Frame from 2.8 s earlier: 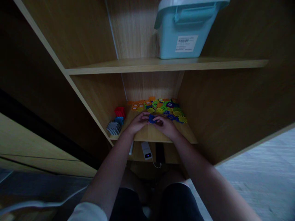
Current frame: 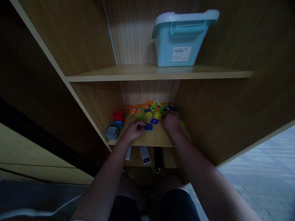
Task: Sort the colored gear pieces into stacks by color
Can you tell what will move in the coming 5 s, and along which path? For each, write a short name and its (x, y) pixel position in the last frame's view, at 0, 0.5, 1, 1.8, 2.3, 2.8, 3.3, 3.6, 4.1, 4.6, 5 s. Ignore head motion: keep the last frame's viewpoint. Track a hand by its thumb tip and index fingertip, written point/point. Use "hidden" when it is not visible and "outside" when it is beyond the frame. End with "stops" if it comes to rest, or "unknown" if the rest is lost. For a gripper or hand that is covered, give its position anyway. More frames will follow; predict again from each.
left hand: (143, 129)/(146, 126) (142, 127)/(145, 126) (142, 126)/(145, 127) (142, 127)/(145, 127) (142, 127)/(146, 127) (142, 126)/(145, 126) (144, 122)/(144, 116) (144, 122)/(143, 119) (141, 121)/(143, 119) (145, 123)/(145, 123) (143, 121)/(142, 123)
right hand: (164, 116)/(163, 114) (165, 110)/(166, 110) (175, 104)/(172, 103) unknown

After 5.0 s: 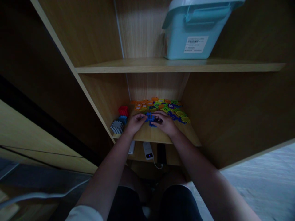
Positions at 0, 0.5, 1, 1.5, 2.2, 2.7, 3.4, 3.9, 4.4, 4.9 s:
dark blue gear piece: (148, 115) (145, 115) (145, 115) (145, 115) (148, 116) (151, 119) (153, 119) (154, 121) stops
left hand: (148, 117)/(147, 119) (143, 113)/(144, 114) (143, 114)/(144, 114) (143, 114)/(145, 114) (145, 117)/(149, 114) (149, 121)/(151, 116) (149, 123)/(151, 114) (151, 127)/(152, 115) stops
right hand: (151, 123)/(151, 116) (155, 124)/(155, 121) (155, 126)/(155, 123) (156, 127)/(156, 123) (154, 122)/(155, 118) (156, 122)/(153, 120) (155, 122)/(155, 119) (156, 125)/(154, 121) stops

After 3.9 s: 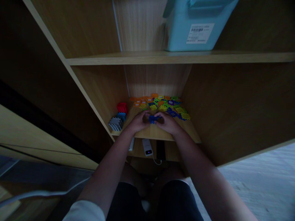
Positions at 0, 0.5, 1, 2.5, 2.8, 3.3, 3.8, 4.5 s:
left hand: (150, 124)/(151, 112) (150, 123)/(151, 113) (149, 124)/(151, 114) (144, 118)/(147, 116) stops
right hand: (155, 121)/(154, 117) (156, 123)/(154, 117) (156, 123)/(155, 116) (164, 114)/(162, 111) (162, 114)/(155, 112) (162, 111)/(158, 105) (157, 111)/(153, 106) (164, 111)/(159, 110)

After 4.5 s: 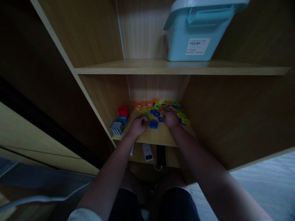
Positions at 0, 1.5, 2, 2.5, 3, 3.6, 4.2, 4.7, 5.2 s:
dark blue gear piece: (160, 119) (158, 116) (159, 115) (150, 117) (156, 116) (165, 118) (166, 118) (159, 120) (155, 122)
dark blue gear piece: (153, 112) (155, 113) (156, 114) (147, 116) (148, 115) (145, 116) stops
left hand: (145, 122)/(148, 122) (145, 123)/(148, 122) (145, 122)/(148, 122) (147, 121)/(149, 110) (145, 118)/(148, 113) (145, 116)/(145, 120) (144, 117)/(145, 116) stops
right hand: (165, 116)/(160, 114) (156, 118)/(156, 113) (157, 117)/(158, 114) (150, 121)/(148, 116) (155, 119)/(155, 114) (164, 120)/(165, 119) (165, 121)/(165, 117) (159, 123)/(160, 118) (155, 127)/(156, 120)

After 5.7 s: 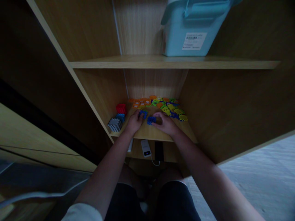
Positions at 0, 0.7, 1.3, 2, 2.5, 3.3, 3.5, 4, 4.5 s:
dark blue gear piece: (143, 114) (143, 114) (143, 112) (141, 113) (147, 114) (151, 116) (151, 117) stops
right hand: (152, 124)/(153, 117) (152, 124)/(153, 117) (153, 122)/(149, 117) (153, 123)/(148, 119) (151, 123)/(148, 114) (154, 120)/(153, 118) (154, 121)/(155, 119) (154, 122)/(153, 121) (154, 122)/(153, 122)

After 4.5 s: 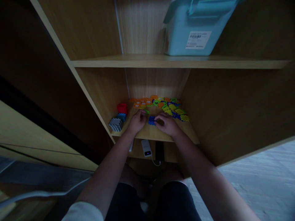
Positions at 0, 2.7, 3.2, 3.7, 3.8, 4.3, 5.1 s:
dark blue gear piece: (152, 118) (133, 112) stops
left hand: (144, 117)/(146, 113) (153, 210)/(154, 199) unknown
right hand: (155, 122)/(155, 121) (155, 116)/(155, 107) (159, 119)/(161, 115) (168, 118)/(173, 117) (166, 118)/(170, 117) (165, 117)/(168, 115) (176, 115)/(179, 110)

